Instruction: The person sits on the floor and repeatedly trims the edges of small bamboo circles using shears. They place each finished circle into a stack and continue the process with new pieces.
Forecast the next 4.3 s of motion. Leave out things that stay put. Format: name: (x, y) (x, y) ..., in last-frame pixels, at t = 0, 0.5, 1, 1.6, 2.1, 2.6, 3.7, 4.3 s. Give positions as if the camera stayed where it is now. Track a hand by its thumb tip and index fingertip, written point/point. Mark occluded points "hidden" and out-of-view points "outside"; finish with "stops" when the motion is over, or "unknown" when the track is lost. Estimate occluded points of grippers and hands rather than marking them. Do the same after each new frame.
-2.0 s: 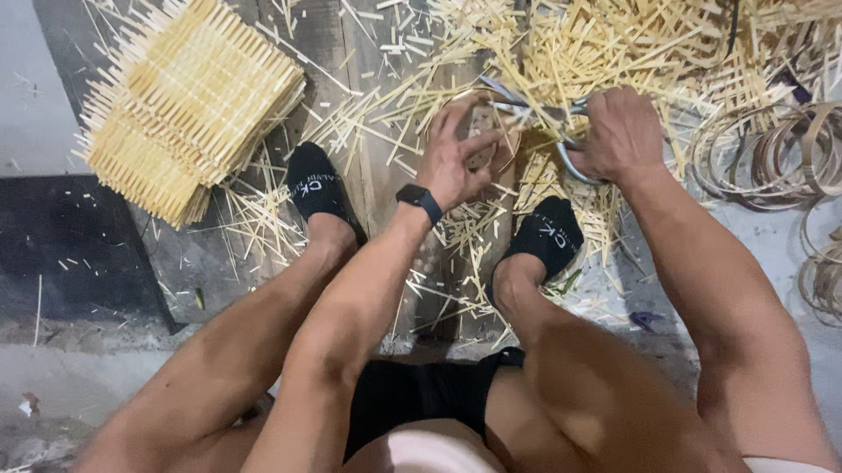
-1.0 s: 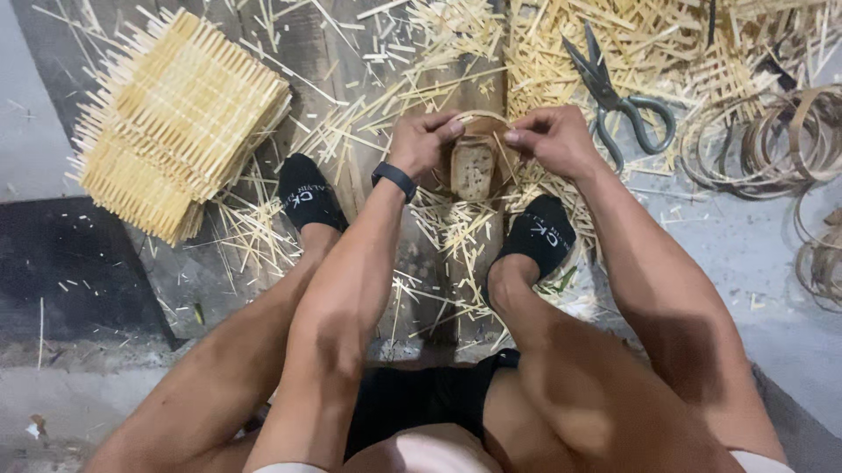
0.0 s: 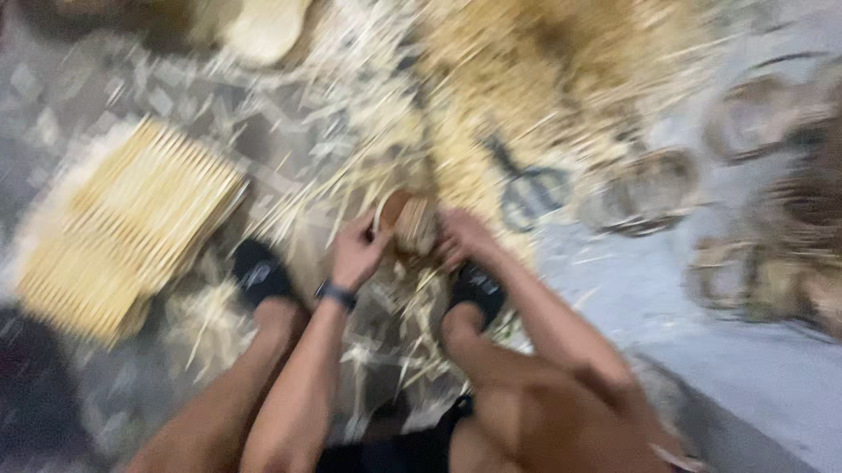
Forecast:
round wooden mold with block handle: (412, 223) (407, 212) (419, 212) (391, 207) (360, 203) (363, 206) hidden hidden
small round woven bamboo tray: (397, 221) (399, 204) (364, 202) hidden hidden hidden hidden hidden
square woven bamboo mat: (155, 200) hidden hidden hidden hidden hidden (358, 199) (354, 207)
left hand: (391, 229)/(383, 215) (393, 182)/(387, 182) (348, 148)/(358, 153) (380, 166)/(382, 163) (343, 158)/(345, 145) (339, 172)/(339, 151) (334, 210)/(311, 197) (321, 221)/(299, 205)
right hand: (439, 218)/(443, 219) (404, 212)/(406, 204) (428, 211)/(410, 209) (407, 208)/(395, 185) (392, 204)/(394, 199) (393, 212)/(398, 195) (397, 204)/(406, 198) (408, 199)/(422, 189)

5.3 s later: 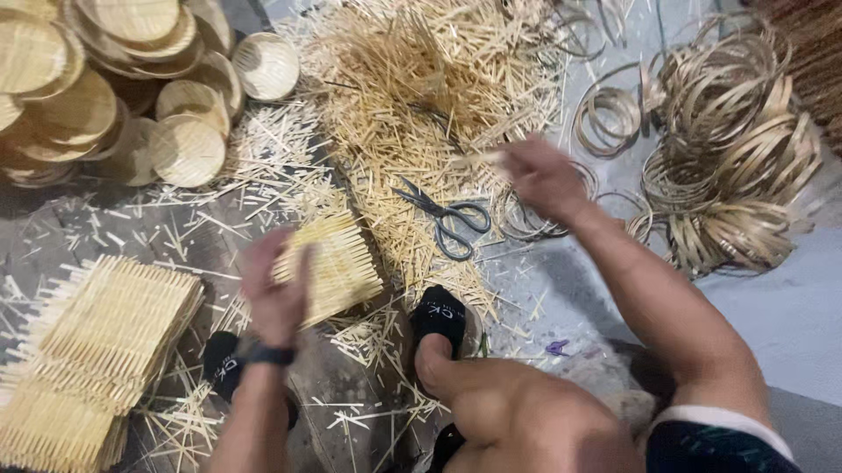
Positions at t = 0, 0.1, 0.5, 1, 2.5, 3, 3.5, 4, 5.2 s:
square woven bamboo mat: (331, 267) (331, 267) (331, 267) (331, 267) (331, 267) (331, 267) (331, 267) (326, 254) (321, 233)
thin bamboo ring: (507, 177) (421, 227) (324, 299) (275, 251) (320, 261) (322, 266) (324, 265) (323, 264) (320, 237)
left hand: (307, 255)/(289, 234) (355, 243)/(342, 219) (216, 219)/(257, 268) (188, 223)/(232, 252) (287, 275)/(278, 270) (290, 279)/(281, 274) (291, 277)/(283, 275) (303, 236)/(298, 229) (321, 248)/(311, 241)
right hand: (504, 166)/(495, 163) (443, 195)/(424, 185) (269, 272)/(263, 263) (250, 233)/(261, 221) (347, 242)/(349, 231) (346, 248)/(349, 239) (351, 247)/(354, 238) (336, 293)/(342, 308) (465, 194)/(478, 183)

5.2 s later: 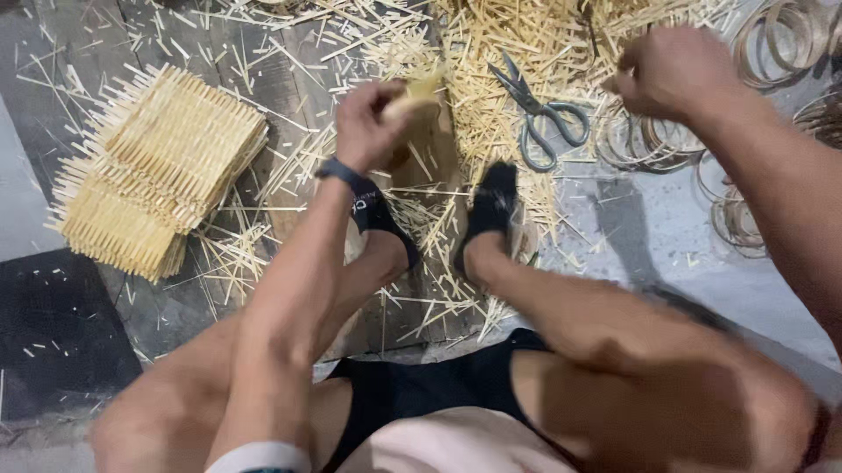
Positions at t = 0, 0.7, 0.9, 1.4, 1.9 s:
large metal shears: (537, 113) (544, 117) (547, 112) (508, 133) (508, 132)
round wooden mold with block handle: (416, 129) (417, 119) (418, 127) (423, 129) (433, 135)
square woven bamboo mat: (414, 100) (413, 108) (415, 121) (419, 121) (423, 128)
left hand: (411, 118)/(400, 108) (441, 138)/(402, 92) (441, 152)/(410, 94) (434, 157)/(408, 111) (437, 166)/(433, 116)
right hand: (597, 93)/(616, 83) (539, 156)/(542, 145) (524, 145)/(531, 149) (488, 161)/(508, 173) (511, 150)/(538, 132)

